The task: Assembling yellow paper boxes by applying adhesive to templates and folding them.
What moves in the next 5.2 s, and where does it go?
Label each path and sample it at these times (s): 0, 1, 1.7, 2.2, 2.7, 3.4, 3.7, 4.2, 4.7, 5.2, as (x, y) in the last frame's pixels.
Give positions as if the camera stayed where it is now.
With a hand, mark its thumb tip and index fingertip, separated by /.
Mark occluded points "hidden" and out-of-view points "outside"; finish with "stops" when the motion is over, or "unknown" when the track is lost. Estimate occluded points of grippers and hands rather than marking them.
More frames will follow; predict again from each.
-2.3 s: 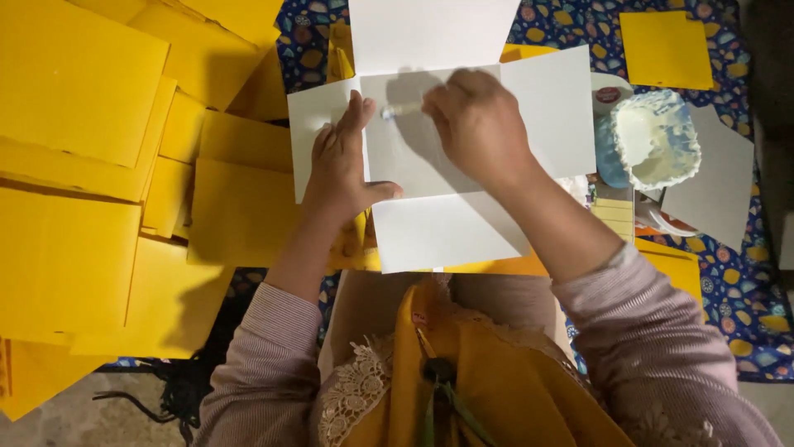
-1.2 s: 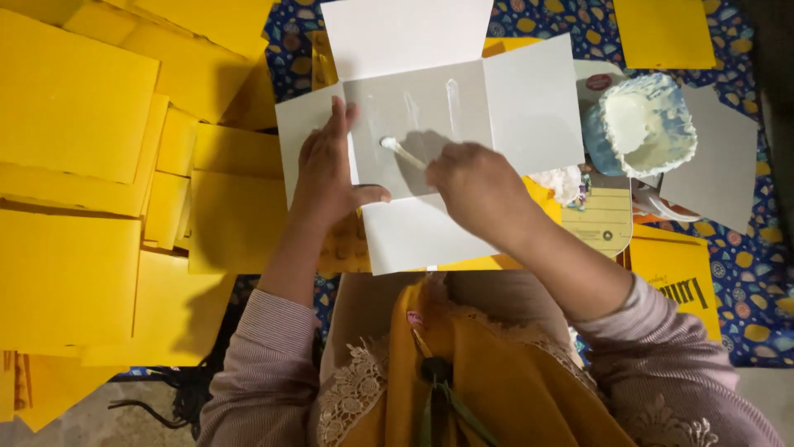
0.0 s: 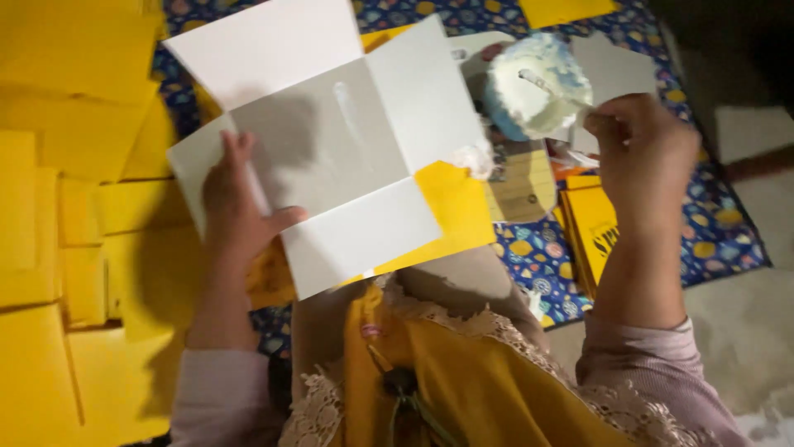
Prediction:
yellow and white paper box template: (320, 143) (317, 138) (317, 139) (305, 144) (293, 152) (298, 151) (295, 148) (303, 152) (309, 159) (329, 185)
glue applicator stick: (558, 97) (566, 114) (559, 131) stops
left hand: (299, 214)/(226, 137) (303, 210)/(235, 130) (298, 214)/(225, 133) (296, 217)/(218, 135) (298, 217)/(229, 135) (132, 218)/(167, 225) (296, 172)/(268, 112) (332, 165)/(295, 115) (338, 183)/(305, 123) (340, 178)/(323, 147)
right hand: (597, 120)/(605, 114) (592, 130)/(576, 120) (652, 108)/(659, 96) (509, 85)/(425, 70) (328, 142)/(317, 74) (306, 177)/(303, 100) (329, 162)/(322, 86) (310, 198)/(296, 119) (394, 96)/(372, 52) (339, 175)/(346, 131)

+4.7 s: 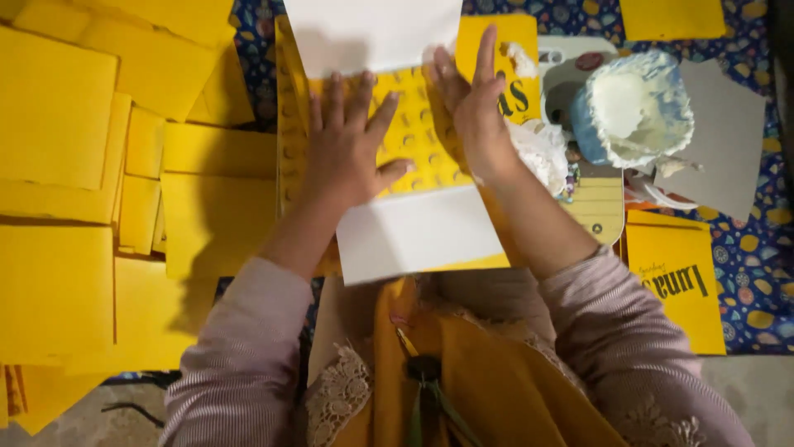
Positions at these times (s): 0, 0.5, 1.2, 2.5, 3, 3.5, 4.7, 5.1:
yellow and white paper box template: (392, 133) (403, 163) (400, 152) (402, 151) (399, 160) stops
glue applicator stick: (669, 165) (669, 165) (672, 159) (754, 196) (506, 84) (491, 27) (499, 62) outside
left hand: (411, 162)/(394, 95) (417, 158)/(408, 123) (412, 154)/(398, 99) (414, 155)/(409, 98) (416, 155)/(407, 99) (417, 153)/(408, 100) (417, 155)/(408, 107) (423, 153)/(407, 99)
right hand: (504, 86)/(487, 33) (415, 155)/(430, 110) (669, 180)/(707, 150) outside (538, 88)/(538, 88) (528, 21)/(523, 32) (543, 49)/(542, 66) outside

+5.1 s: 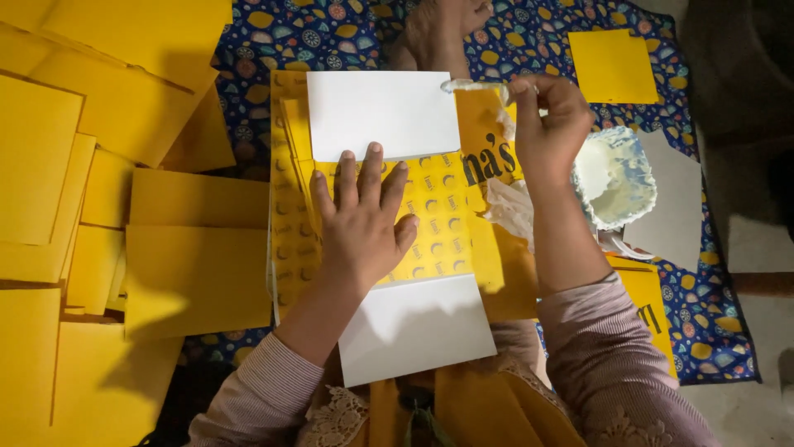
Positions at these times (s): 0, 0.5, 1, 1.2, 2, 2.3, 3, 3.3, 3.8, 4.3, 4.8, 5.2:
yellow and white paper box template: (392, 219) (392, 219) (383, 219) (384, 218) (393, 216) (390, 215) (396, 217) (394, 218) (387, 199) (370, 171) (366, 175) (372, 179)
glue applicator stick: (484, 86) (426, 78) (344, 82) (328, 86) (342, 140) (339, 87) (490, 93) (638, 146) (653, 213) (500, 228) (490, 233) (491, 280)
left hand: (414, 216)/(399, 166) (407, 211)/(394, 161) (406, 211)/(389, 160) (405, 211)/(387, 162) (406, 212)/(391, 163) (407, 209)/(391, 159) (413, 208)/(398, 164) (410, 214)/(400, 166) (403, 195)/(393, 165) (420, 220)/(402, 166) (413, 226)/(399, 168) (409, 223)/(395, 168)
right hand: (523, 85)/(521, 89) (456, 80)/(464, 98) (369, 81)/(363, 82) (352, 87)/(350, 94) (364, 128)/(372, 134) (366, 78)/(367, 82) (526, 108)/(522, 107) (668, 163)/(674, 163) (684, 232)/(683, 235) (544, 241)/(548, 241) (524, 248)/(527, 258) (532, 301)/(527, 302)

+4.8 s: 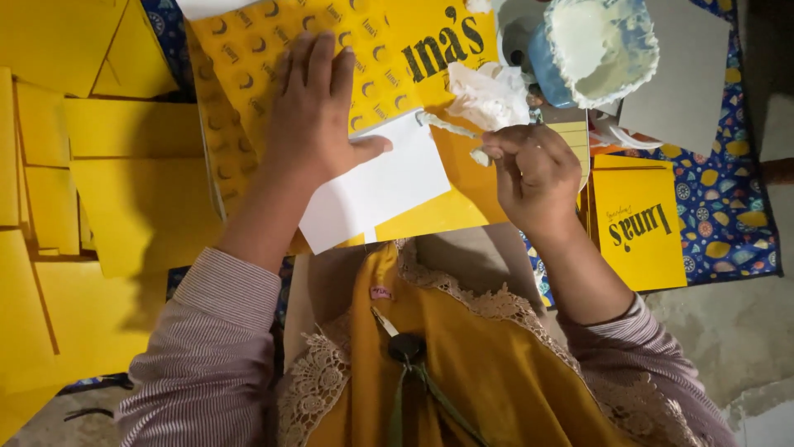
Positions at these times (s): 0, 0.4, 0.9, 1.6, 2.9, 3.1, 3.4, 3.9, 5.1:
yellow and white paper box template: (310, 72) (320, 77) (318, 78) (316, 82) (309, 69) (311, 70) (308, 68) (309, 77) (326, 85)
glue applicator stick: (458, 130) (463, 189) (460, 161) (438, 137) (591, 79) (618, 83) (635, 89) (444, 127) (443, 190)
right hand: (500, 147)/(501, 157) (512, 209)/(504, 211) (497, 150)/(495, 146) (471, 161)/(467, 147) (613, 84)/(610, 83) (650, 79)/(643, 76) (677, 89)/(662, 85) (480, 136)/(476, 134) (474, 194)/(471, 191)

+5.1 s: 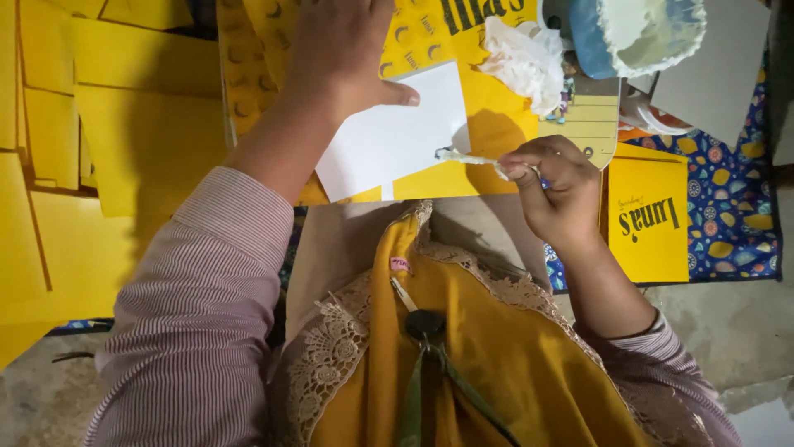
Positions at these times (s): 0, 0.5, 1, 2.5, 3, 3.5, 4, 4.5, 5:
yellow and white paper box template: (360, 31) (362, 39) (367, 34) (372, 31) (370, 26) stops
glue applicator stick: (476, 159) (409, 184) (369, 196) (380, 198) (383, 194) (468, 175) (489, 93) (510, 93) (609, 143)
left hand: (407, 94)/outside (412, 95)/(396, 7) (396, 98)/(390, 1) (365, 101)/(393, 10) (363, 102)/(396, 4) (364, 107)/(391, 13) (366, 102)/(392, 11) stops
right hand: (509, 166)/(507, 162) (440, 195)/(433, 188) (406, 204)/(388, 200) (421, 200)/(402, 196) (420, 208)/(407, 204) (517, 194)/(501, 188) (527, 119)/(520, 114) (547, 114)/(545, 112) (644, 159)/(639, 159)

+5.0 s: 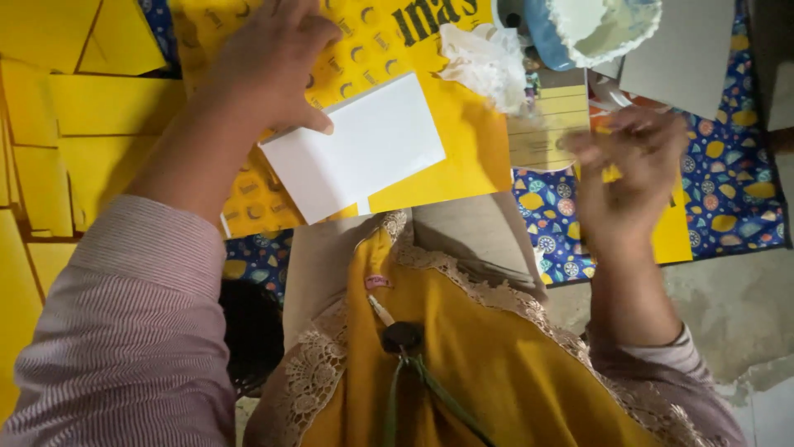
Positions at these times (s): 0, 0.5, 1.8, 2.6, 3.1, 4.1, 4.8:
yellow and white paper box template: (310, 47) (294, 39) (305, 56) (311, 55) (305, 50) (291, 56) (303, 67)
glue applicator stick: (552, 133) (629, 58) hidden (621, 69) stops
large crumpled white tissue: (485, 66) (485, 66) (485, 66) (485, 66) (485, 66) (485, 66) (392, 89)
left hand: (316, 121)/(329, 31) (313, 67)/(324, 38) (354, 108)/(349, 83) (292, 74)/outside (283, 71)/outside (292, 132)/outside (291, 125)/outside
right hand: (584, 145)/(578, 146) (639, 68)/(657, 39) outside outside (403, 272)/(369, 193) (295, 181)/(276, 53) (406, 116)/(388, 85)

